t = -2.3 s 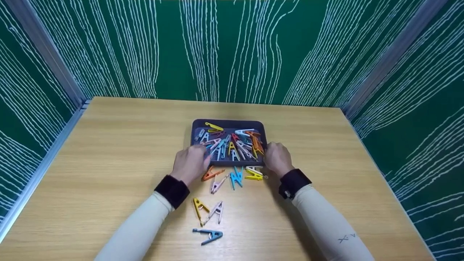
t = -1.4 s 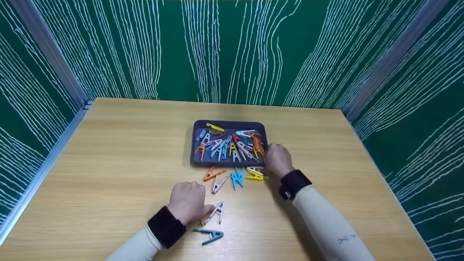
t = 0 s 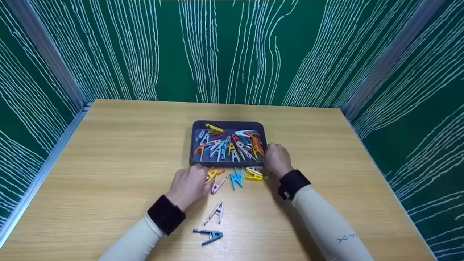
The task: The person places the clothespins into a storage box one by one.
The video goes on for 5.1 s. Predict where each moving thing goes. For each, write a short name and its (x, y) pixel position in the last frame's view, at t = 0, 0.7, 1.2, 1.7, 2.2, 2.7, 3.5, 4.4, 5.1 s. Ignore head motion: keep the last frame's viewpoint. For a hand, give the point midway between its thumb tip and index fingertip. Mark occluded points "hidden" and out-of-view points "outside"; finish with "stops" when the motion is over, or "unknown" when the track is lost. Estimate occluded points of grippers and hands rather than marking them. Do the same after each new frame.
yellow clothespin: (212, 175) (217, 144) (218, 137) (217, 152) stops
pale pink clothespin: (217, 212) (217, 212) (217, 212) (217, 212) (217, 212) (220, 212) (220, 208) (220, 182) (222, 151)
left hand: (216, 181) (225, 147) (226, 139) (224, 141) (225, 156) (228, 205) (220, 211) (223, 188) (225, 157)

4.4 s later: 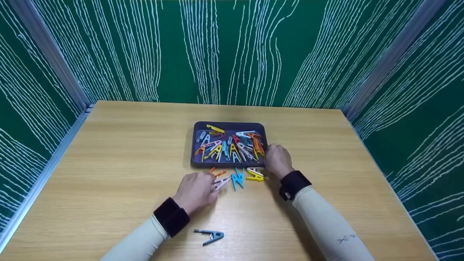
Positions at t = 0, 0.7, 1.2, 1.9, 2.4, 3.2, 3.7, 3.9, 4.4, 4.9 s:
pale pink clothespin: (220, 183) (223, 152) (219, 140) stops
gray-blue clothespin: (213, 236) (213, 236) (213, 236) (213, 236) (213, 236) (213, 236) (213, 236) (212, 237) (212, 230) (214, 203)
left hand: (224, 188) (226, 157) (225, 145) (226, 144) (231, 171) (224, 214) (217, 232) (214, 235) (212, 230) (218, 207)

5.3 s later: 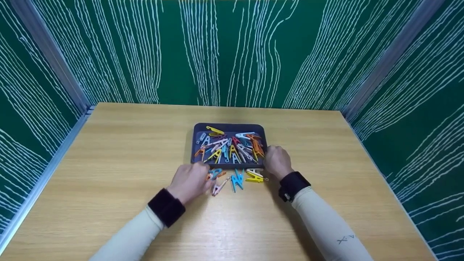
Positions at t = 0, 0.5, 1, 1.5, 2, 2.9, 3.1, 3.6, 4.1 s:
gray-blue clothespin: (215, 173) (217, 152) (211, 149) stops
left hand: (219, 179) (220, 154) (221, 145) (204, 147) (204, 154) stops
right hand: (277, 154) (277, 155) (277, 155) (277, 155) (277, 155) (277, 154) (278, 151) (259, 176) (263, 190)

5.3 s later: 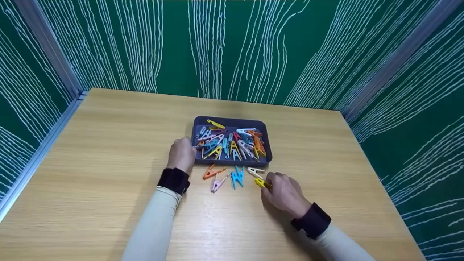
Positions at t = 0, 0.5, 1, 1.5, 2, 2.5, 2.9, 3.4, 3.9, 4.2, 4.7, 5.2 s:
yellow clothespin: (262, 183) (262, 186) (262, 180) (260, 144) (258, 137) stops
cream clothespin: (255, 172) (255, 172) (255, 172) (255, 172) (255, 172) (255, 172) (255, 172) (255, 172) (255, 172) (255, 171) (255, 171) (247, 147)
right hand: (275, 186) (275, 188) (274, 184) (272, 149) (270, 139) (271, 146) (272, 158) (270, 170) (270, 178) (270, 178) (269, 177) (262, 154)

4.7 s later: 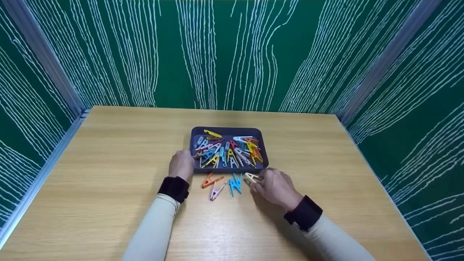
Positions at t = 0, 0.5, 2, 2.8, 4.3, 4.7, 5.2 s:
cream clothespin: (252, 178) (243, 154) (233, 140) stops
pale pink clothespin: (215, 192) (215, 192) (215, 192) (215, 192) (216, 204) (222, 202) (221, 180)
left hand: (199, 157) (199, 156) (199, 156) (202, 158) (219, 193) (222, 202) (226, 185)
right hand: (266, 183) (258, 160) (276, 156) stops

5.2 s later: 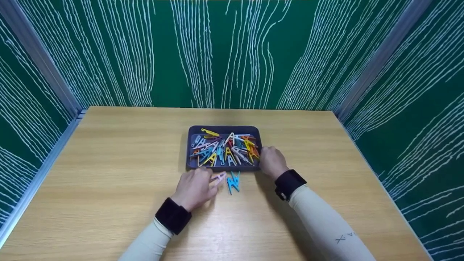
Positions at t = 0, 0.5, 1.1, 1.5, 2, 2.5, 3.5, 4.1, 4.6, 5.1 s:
pale pink clothespin: (219, 178) (213, 152) (211, 136) (212, 141) (212, 141) (212, 141) (212, 141) (212, 141) (212, 141) hidden
orange clothespin: (209, 179) (209, 179) (209, 179) (209, 179) (209, 179) (217, 184) (208, 181) (210, 183) (219, 159) (224, 138)
left hand: (224, 183) (218, 157) (216, 142) (216, 139) (222, 171) (222, 178) (218, 183) (214, 189) (225, 166) (230, 143)

